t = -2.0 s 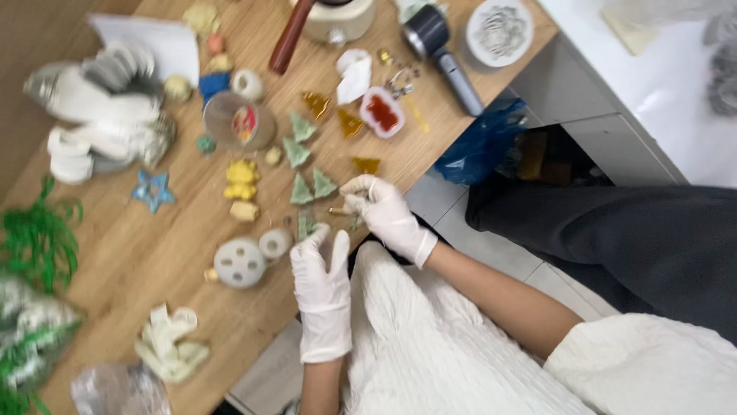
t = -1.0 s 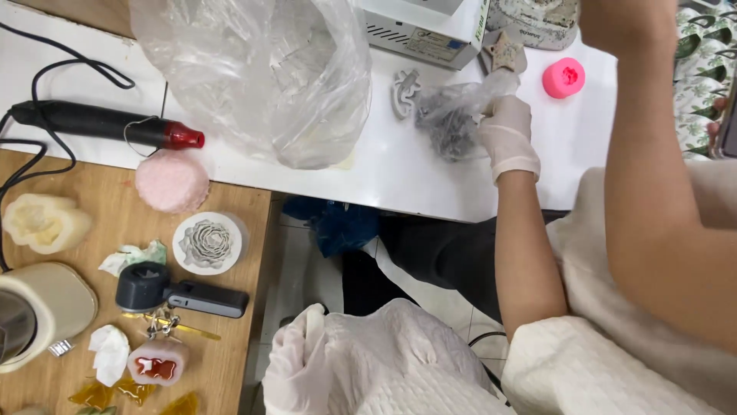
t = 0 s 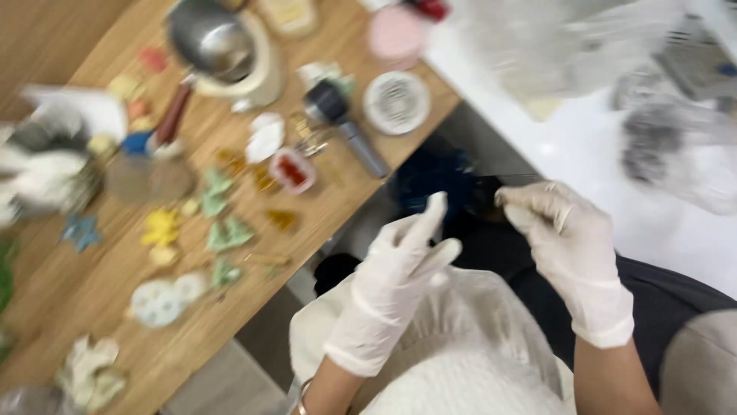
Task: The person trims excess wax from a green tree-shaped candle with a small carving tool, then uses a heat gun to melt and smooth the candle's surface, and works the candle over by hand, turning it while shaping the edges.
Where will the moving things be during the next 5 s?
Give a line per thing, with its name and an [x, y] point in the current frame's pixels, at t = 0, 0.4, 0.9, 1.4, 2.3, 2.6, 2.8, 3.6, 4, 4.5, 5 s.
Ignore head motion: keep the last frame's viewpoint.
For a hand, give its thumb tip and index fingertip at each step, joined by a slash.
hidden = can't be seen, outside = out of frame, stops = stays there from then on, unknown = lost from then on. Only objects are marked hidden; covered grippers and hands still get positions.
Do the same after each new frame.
green tree-shaped candle: [219, 239] [219, 239] [219, 239] [219, 239] [219, 239] [219, 239] [219, 239] [243, 268] stops
candle wick with metal tab: [502, 194] [330, 324] [217, 307] [181, 317] [185, 317] [187, 316] [187, 315] hidden hidden hidden hidden
left hand: [453, 254]/[445, 202] [326, 339]/[310, 321] outside/[200, 414] outside outside/[207, 408] [190, 411]/[180, 398] [152, 368]/[149, 353] [196, 291]/[199, 298] [203, 288]/[204, 290] stops
right hand: [507, 211]/[504, 197] [342, 330]/[339, 317] [222, 314]/[224, 305] [188, 321]/[188, 323] [190, 319]/[186, 321] [191, 319]/[191, 320] [192, 318]/[193, 319] [193, 316]/[195, 315] [199, 316]/[195, 313] [203, 313]/[194, 315] [201, 310]/[192, 313]

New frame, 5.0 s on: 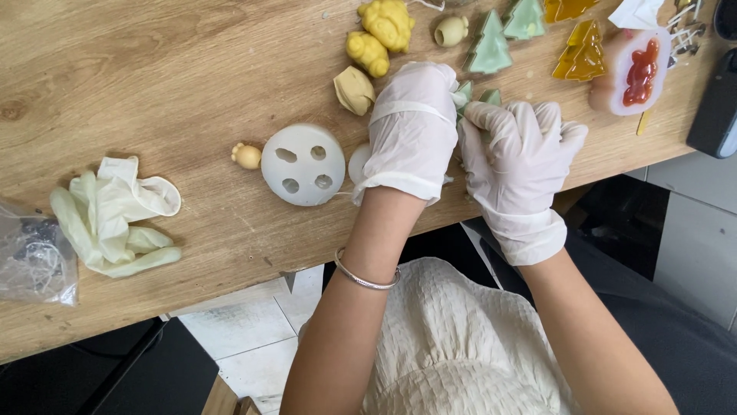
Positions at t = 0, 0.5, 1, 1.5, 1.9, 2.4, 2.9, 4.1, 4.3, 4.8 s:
long gold spoon tool: [671, 53] [671, 53] [671, 53] [671, 53] [671, 53] [671, 53] [671, 53] [670, 54] [729, 57] outside
green tree-shaped candle: [462, 101] [459, 102] [454, 109] [457, 99] [457, 101] [453, 109] [452, 108] [450, 116] stops
left hand: [453, 98]/[450, 94] [446, 95]/[446, 92] [437, 95]/[447, 89] [448, 100]/[442, 96] [452, 99]/[441, 92] [434, 96]/[445, 90] [436, 102]/[446, 90] [445, 118]/[443, 98] [441, 120]/[436, 104] [438, 129]/[438, 107]
right hand: [473, 123]/[476, 118] [473, 126]/[471, 118] [463, 123]/[467, 119] [467, 123]/[467, 112] [464, 124]/[469, 112] [463, 121]/[473, 116] [463, 121]/[465, 114] [658, 89]/[697, 84] [715, 95]/[735, 89] outside

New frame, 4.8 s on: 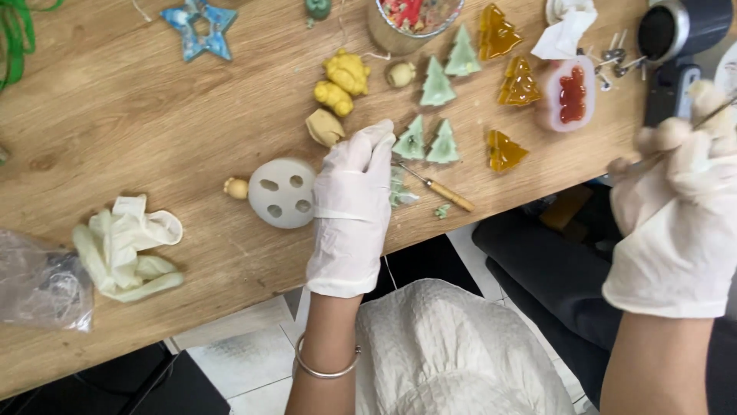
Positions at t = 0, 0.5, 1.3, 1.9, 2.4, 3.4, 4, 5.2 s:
long gold spoon tool: [679, 136] [477, 152] [452, 158] [456, 165] [500, 169] [453, 169] [453, 167] [531, 168]
green tree-shaped candle: [410, 141] [410, 141] [416, 134] [419, 133] [429, 134] [417, 133] [419, 134] [430, 135]
left hand: [385, 146]/[386, 129] [374, 158]/[374, 144] [392, 150]/[391, 149] [391, 147]/[392, 146] [401, 134]/[405, 126] [395, 139]/[401, 150] [400, 141]/[400, 148] [430, 144]/[417, 102]
right hand: [680, 129]/[699, 110] [464, 146]/[458, 125] [436, 149]/[432, 135] [439, 158]/[438, 142] [479, 156]/[482, 130] [439, 164]/[434, 149] [432, 162]/[435, 158] [520, 152]/[520, 136]

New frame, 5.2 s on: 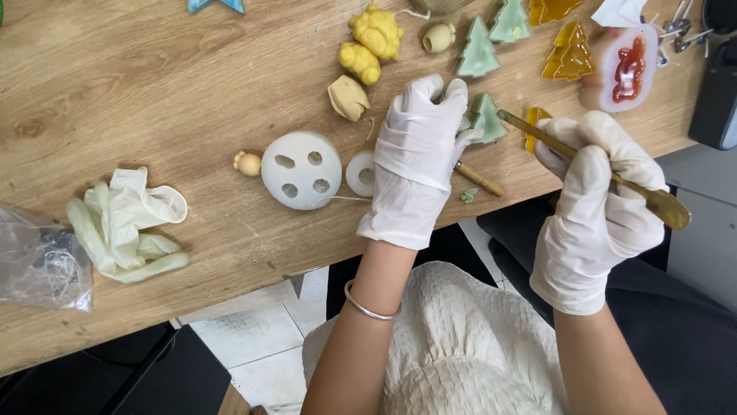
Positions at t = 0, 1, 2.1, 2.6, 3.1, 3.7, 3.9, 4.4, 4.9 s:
long gold spoon tool: [592, 166] [582, 160] [563, 160] [596, 165] [608, 161] [466, 174] [462, 175] [479, 209] [692, 141]
green tree-shaped candle: [464, 119] [445, 119] stops
left hand: [470, 131]/[461, 83] [424, 108]/[443, 72] [448, 191]/[462, 118] [452, 166]/[444, 134] [483, 166]/[465, 112] [439, 142]/[457, 151] [447, 144]/[459, 148] [425, 169]/[435, 147] [296, 241]/[559, 225]
right hand: [591, 150]/[589, 130] [584, 144]/[584, 123] [568, 146]/[566, 124] [605, 146]/[602, 127] [606, 154]/[610, 135] [474, 189]/[475, 146] [470, 185]/[474, 136] [486, 213]/[500, 169] [686, 137]/[685, 124]

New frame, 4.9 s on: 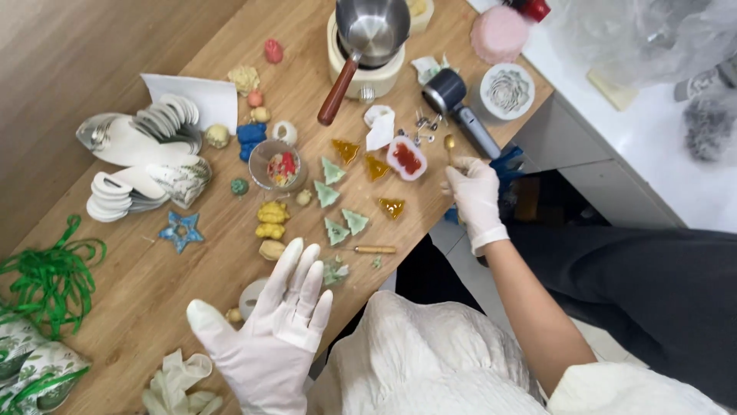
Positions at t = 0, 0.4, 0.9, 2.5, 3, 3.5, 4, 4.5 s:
black heat gun with red nozzle: [529, 8] [529, 8] [529, 8] [356, 188] [332, 229] [326, 228] [314, 233] [316, 230]
long gold spoon tool: [451, 167] [437, 144] [437, 144] hidden hidden hidden hidden hidden
left hand: [188, 307]/[301, 250] [313, 306]/[310, 198] [395, 146]/[341, 108] [270, 389]/[278, 370] outside/[296, 398] stops
right hand: [444, 168]/[444, 161] [428, 161]/[433, 159] [538, 215]/[507, 211] [362, 161]/[363, 148] [325, 225]/[331, 209] [327, 217]/[328, 206] [316, 220]/[307, 213] [318, 212]/[303, 209]

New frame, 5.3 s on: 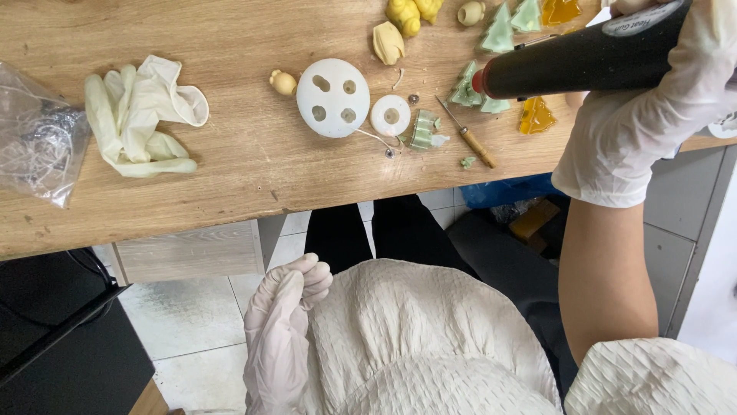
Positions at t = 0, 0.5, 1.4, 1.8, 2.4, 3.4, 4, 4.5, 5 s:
black heat gun with red nozzle: [606, 59] [597, 61] [592, 61] [591, 53] [603, 78] [599, 94] [601, 44] [603, 42] [607, 20]
right hand: [683, 25]/outside [679, 35]/[653, 6] [672, 23]/outside [646, 25]/[645, 0] [701, 62]/[651, 43] [720, 83]/[658, 68] [722, 32]/[661, 21] [722, 48]/[671, 24] [710, 93]/[675, 71]

